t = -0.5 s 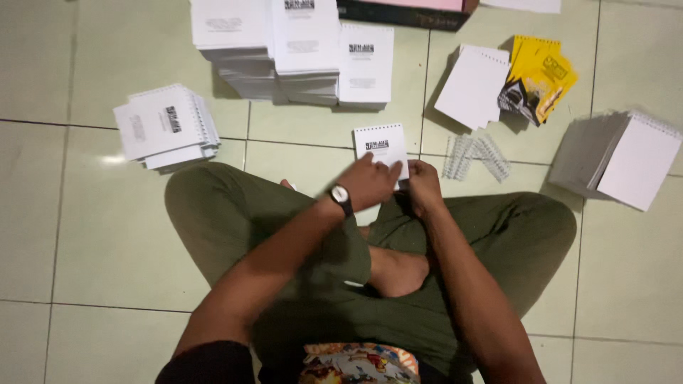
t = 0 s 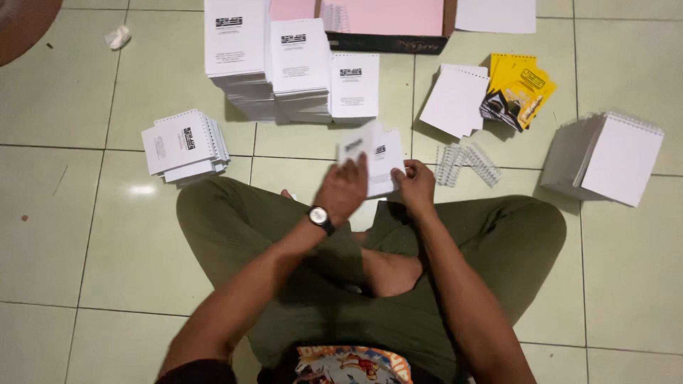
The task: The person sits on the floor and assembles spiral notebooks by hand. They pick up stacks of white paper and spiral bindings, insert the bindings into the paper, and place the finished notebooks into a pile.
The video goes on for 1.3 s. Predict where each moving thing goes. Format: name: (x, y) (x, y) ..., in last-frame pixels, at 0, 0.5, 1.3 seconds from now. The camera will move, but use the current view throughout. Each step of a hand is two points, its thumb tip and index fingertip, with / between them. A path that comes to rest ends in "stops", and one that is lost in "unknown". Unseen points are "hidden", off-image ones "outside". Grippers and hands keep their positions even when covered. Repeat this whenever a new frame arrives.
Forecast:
white punched paper stack with black logo: (381, 164) (397, 144) (390, 151)
thin set of white printed sheets: (361, 150) (339, 167) (333, 172)
left hand: (356, 174)/(364, 154) (378, 206)/(355, 172) (373, 159)/(366, 143)
right hand: (397, 170)/(403, 165) (413, 157)/(417, 148) (403, 160)/(404, 159)

